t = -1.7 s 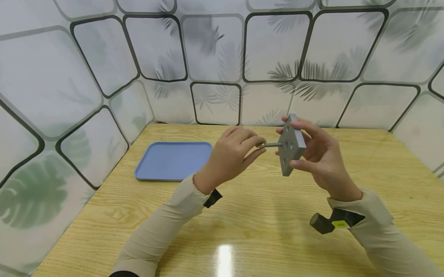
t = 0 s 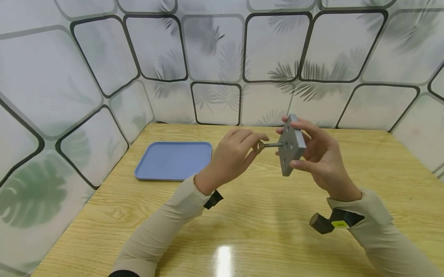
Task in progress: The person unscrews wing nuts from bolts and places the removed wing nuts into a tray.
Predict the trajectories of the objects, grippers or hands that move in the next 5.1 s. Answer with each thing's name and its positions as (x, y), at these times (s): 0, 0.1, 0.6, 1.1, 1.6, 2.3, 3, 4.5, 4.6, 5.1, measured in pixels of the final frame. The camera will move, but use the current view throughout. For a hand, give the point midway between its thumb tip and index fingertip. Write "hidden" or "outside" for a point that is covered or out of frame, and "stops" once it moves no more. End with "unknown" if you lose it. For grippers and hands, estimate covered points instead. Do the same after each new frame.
right hand: (290, 141) (290, 141) (290, 141) (290, 141) (291, 141) (291, 141) (295, 133) (292, 140) (295, 140) (295, 137)

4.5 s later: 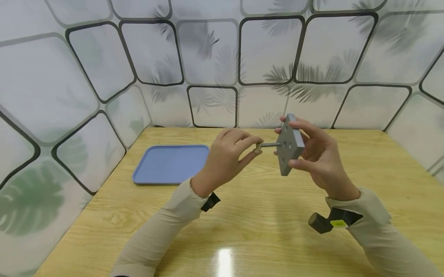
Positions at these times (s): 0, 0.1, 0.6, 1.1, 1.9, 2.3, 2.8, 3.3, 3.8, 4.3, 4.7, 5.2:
gray block with holes and a bolt: (289, 145) (289, 144) (290, 141) (287, 140) (288, 140) (289, 140) (290, 139) (291, 138) (292, 134) (297, 135) (293, 145) (291, 153)
small metal wing nut: (257, 148) (258, 147) (255, 143) (251, 140) (215, 146) (182, 153) (179, 161) stops
left hand: (259, 147) (261, 147) (257, 145) (254, 143) (218, 151) (186, 158) (180, 164) (180, 164) (182, 157) (214, 149) (229, 157) (230, 161)
right hand: (286, 141) (289, 140) (289, 137) (284, 130) (285, 130) (287, 130) (288, 129) (289, 128) (290, 125) (293, 130) (291, 139) (290, 148)

